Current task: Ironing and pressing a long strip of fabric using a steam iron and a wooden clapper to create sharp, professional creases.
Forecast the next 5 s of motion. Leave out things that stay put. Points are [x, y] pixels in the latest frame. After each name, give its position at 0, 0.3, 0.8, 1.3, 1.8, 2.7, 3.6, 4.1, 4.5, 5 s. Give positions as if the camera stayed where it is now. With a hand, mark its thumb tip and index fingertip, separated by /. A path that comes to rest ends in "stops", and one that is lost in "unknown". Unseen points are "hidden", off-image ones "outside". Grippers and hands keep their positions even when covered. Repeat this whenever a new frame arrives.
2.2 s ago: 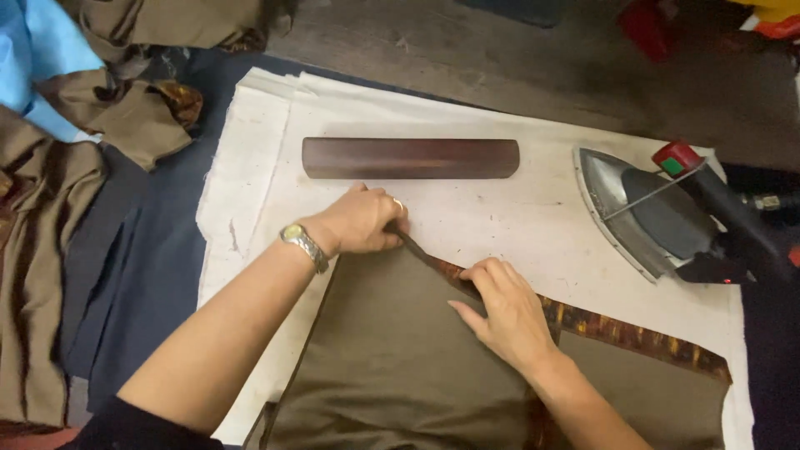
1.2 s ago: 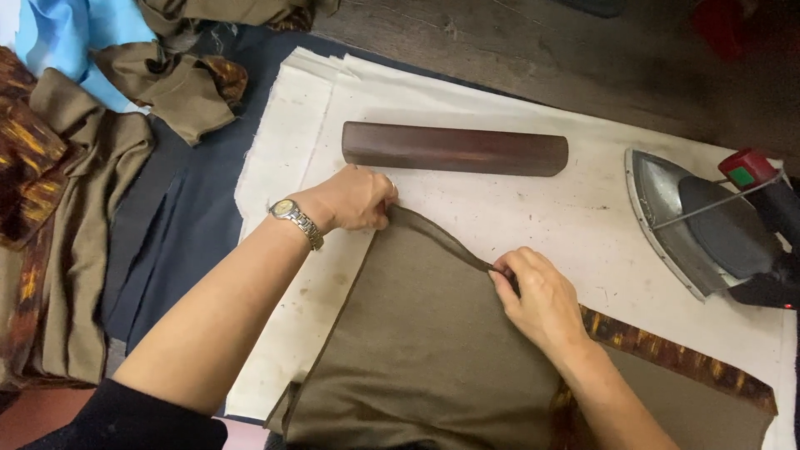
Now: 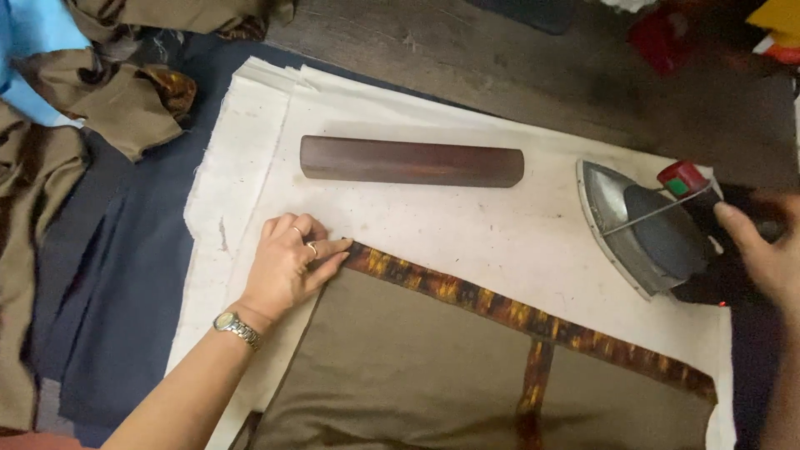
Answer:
steam iron with red knob: [662, 231] [653, 231] [529, 283] [440, 271] [409, 252] [664, 286] [700, 283] [705, 278] [710, 273] [716, 268]
dark wooden clapper: [411, 162] [411, 162] [411, 162] [411, 162] [411, 162] [410, 218] [465, 175] stops
large olive fabric panel with patterned hem: [462, 369] [463, 366] [460, 365] [457, 370] [456, 370] [456, 370] [501, 372] [386, 332] [262, 301] outside
left hand: [346, 257]/[351, 243] [341, 258]/[348, 245] [341, 258]/[344, 245] [337, 253]/[344, 240] [301, 189]/[300, 174] [406, 248]/[418, 201] [500, 390]/[504, 374] [323, 369]/[320, 356] unknown
right hand: [714, 210]/[726, 210] [673, 194]/[679, 228] [531, 276]/[546, 289] [419, 281]/[456, 284] [384, 261]/[432, 269] [646, 270]/[677, 296] [692, 235]/[730, 276] unknown

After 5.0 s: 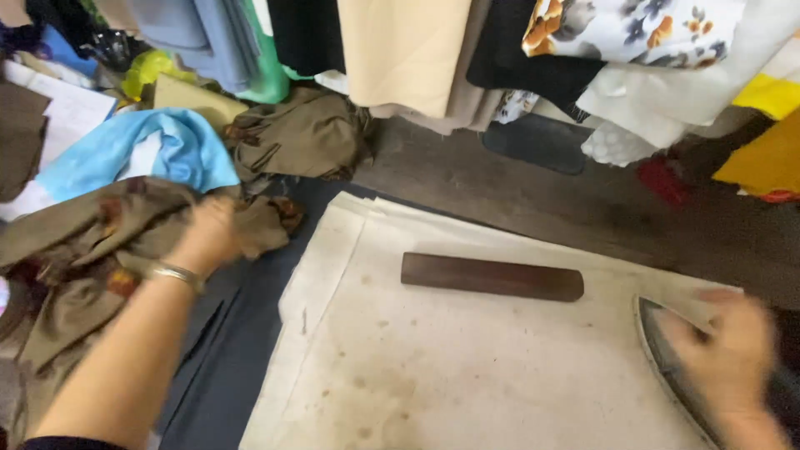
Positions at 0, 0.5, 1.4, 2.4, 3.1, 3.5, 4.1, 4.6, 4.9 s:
dark wooden clapper: [492, 276] [486, 246] [491, 251] [491, 251] [491, 251] [489, 240] [484, 233] stops
long olive fabric strip with patterned reverse: [260, 222] [362, 277] [515, 411] [414, 353] [452, 304] [477, 322] [474, 305] [481, 284] [484, 297]
left hand: [254, 240]/[231, 207] [404, 304]/[404, 301] [503, 400]/[510, 378] [317, 307]/[309, 312] [413, 226]/[421, 212] [490, 247]/[516, 228] [451, 253]/[467, 250] [496, 325]/[509, 330] [496, 373]/[500, 355]
right hand: [662, 314]/[687, 298] [507, 264]/[503, 235] [558, 419]/[562, 408] [595, 404]/[604, 411] [575, 442]/outside [572, 440]/outside outside [581, 431]/[583, 429] [540, 357]/[533, 345]

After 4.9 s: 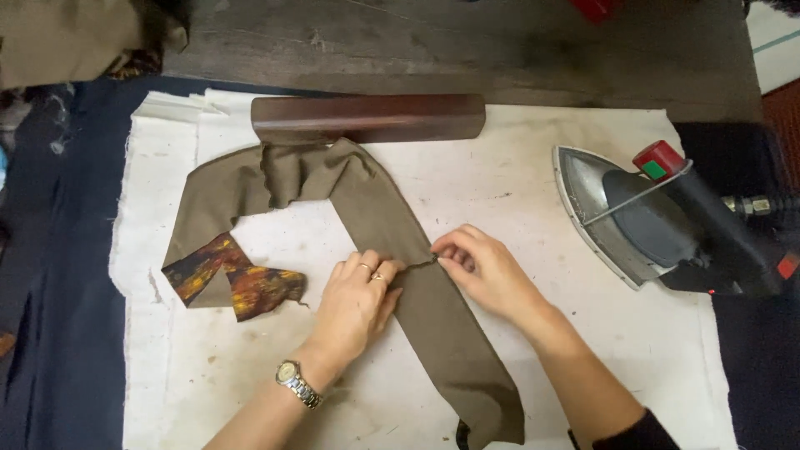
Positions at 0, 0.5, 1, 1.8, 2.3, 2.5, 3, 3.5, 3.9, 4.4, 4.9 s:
steam iron with red knob: [656, 221] [656, 221] [656, 221] [656, 221] [623, 231] [557, 254] [525, 262] [495, 270] [452, 288] [464, 276] [545, 252]
dark wooden clapper: [368, 119] [368, 119] [368, 119] [368, 119] [368, 119] [368, 119] [368, 119] [368, 119] [368, 119] [358, 119] [271, 293]
left hand: [399, 292]/[399, 272] [392, 300]/[412, 270] [399, 305]/[416, 267] [415, 312]/[408, 297] [418, 316]/[416, 284] [415, 312]/[413, 277] [394, 327]/[398, 281] [365, 336]/[372, 297] [278, 203]/[289, 171] [365, 148]/[362, 96] [298, 309]/[275, 244]
right hand: [443, 263]/[434, 251] [440, 258]/[432, 251] [440, 258]/[432, 249] [657, 182]/[668, 169] [623, 210]/[642, 229] [556, 258]/[563, 244] [512, 282]/[548, 265] [474, 287]/[510, 273] [424, 333]/[460, 292] [434, 309]/[472, 279] [520, 257]/[581, 258]

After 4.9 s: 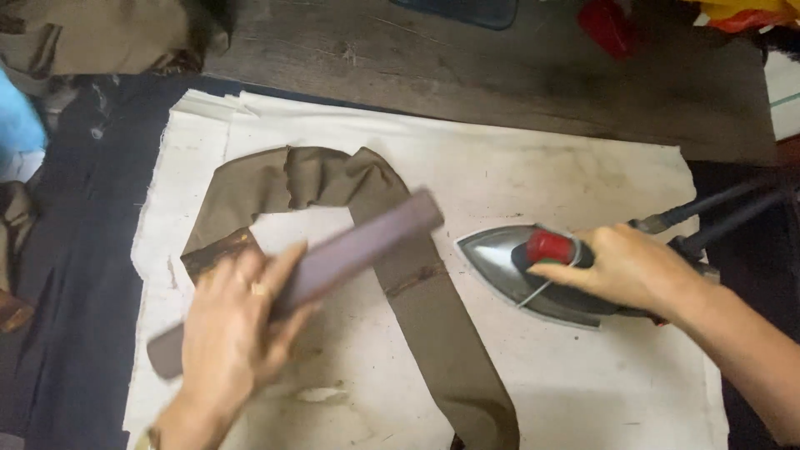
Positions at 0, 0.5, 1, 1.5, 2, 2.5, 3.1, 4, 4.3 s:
steam iron with red knob: [556, 273] [607, 235] stops
dark wooden clapper: [298, 284] [357, 324] [53, 261] [84, 237] stops
long olive fabric strip with patterned reverse: [375, 194] [375, 194] [375, 194] [385, 218] [398, 236] [387, 224] [399, 224] [370, 178] [404, 203]
left hand: [316, 304]/[302, 240] [375, 332]/[365, 280] [102, 270]/[43, 241] [288, 255]/[285, 232] [385, 237]/[394, 222] [416, 294]/[433, 276] [375, 191]/[376, 162] [330, 111]/[335, 90] [373, 148]/[389, 139]
right hand: [532, 275]/[592, 281] [593, 187]/[634, 201] [503, 345]/[511, 333] [473, 336]/[482, 335] [545, 436]/[555, 436] [680, 293]/[683, 281] [596, 419]/[589, 429] [538, 448]/[519, 444] [537, 422]/[505, 422]

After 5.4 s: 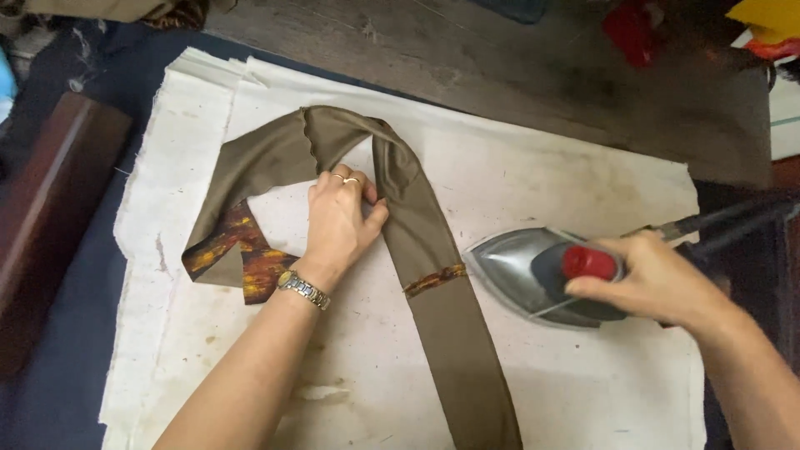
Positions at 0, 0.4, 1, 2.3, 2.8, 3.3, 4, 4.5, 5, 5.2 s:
steam iron with red knob: [575, 275] [523, 287] [468, 297] [622, 251] [622, 240] [634, 254] stops
dark wooden clapper: [50, 231] [50, 231] [48, 227] [429, 306] [421, 305] [74, 260] [39, 280] stops
long olive fabric strip with patterned reverse: [406, 194] [409, 201] [409, 201] [409, 201] [409, 201] [409, 201] [421, 249] [432, 332] [444, 318] [448, 319]
left hand: [381, 205]/[370, 204] [372, 204]/[363, 188] [64, 222]/[28, 210] [434, 313]/[438, 257] [435, 306]/[440, 256] [120, 261]/[55, 212] [281, 204]/[272, 187] [279, 211]/[286, 216] [351, 180]/[359, 172] [363, 146]/[371, 138]
right hand: [567, 287]/[576, 280] [515, 318]/[546, 293] [433, 345]/[487, 312] [612, 211]/[651, 251] [655, 176]/[663, 199] [516, 390]/[531, 376] [668, 441]/[666, 427] unknown

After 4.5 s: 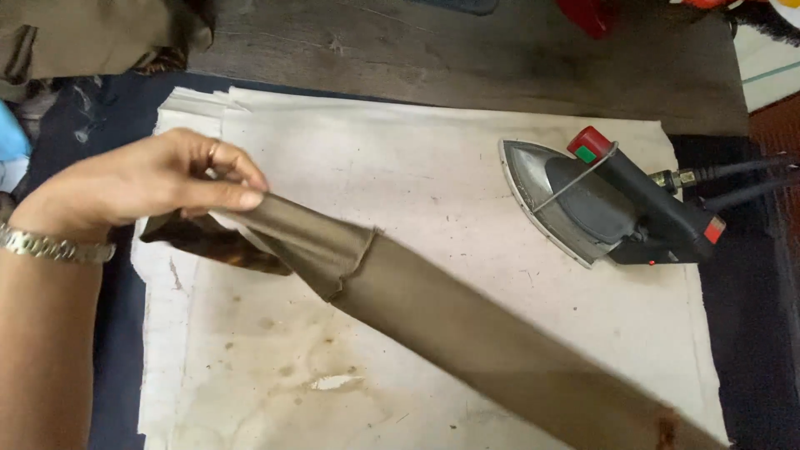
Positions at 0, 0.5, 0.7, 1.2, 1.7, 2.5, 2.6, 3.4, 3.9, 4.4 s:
steam iron with red knob: [596, 204] [596, 204] [596, 204] [596, 204] [596, 204] [596, 204] [596, 204] [567, 208] [490, 232] [484, 226]
long olive fabric strip with patterned reverse: [419, 300] [440, 296] [441, 293] [420, 291] [424, 295] [423, 290] [424, 289] [402, 299] stops
left hand: [258, 203]/[267, 209] [331, 177]/[337, 169] [335, 144]/[341, 136] [383, 248]/[378, 239] [392, 273]/[382, 257] [399, 270]/[401, 259] [408, 280]/[404, 255] [414, 278]/[403, 244] [404, 275]/[392, 251] [381, 285]/[374, 272]

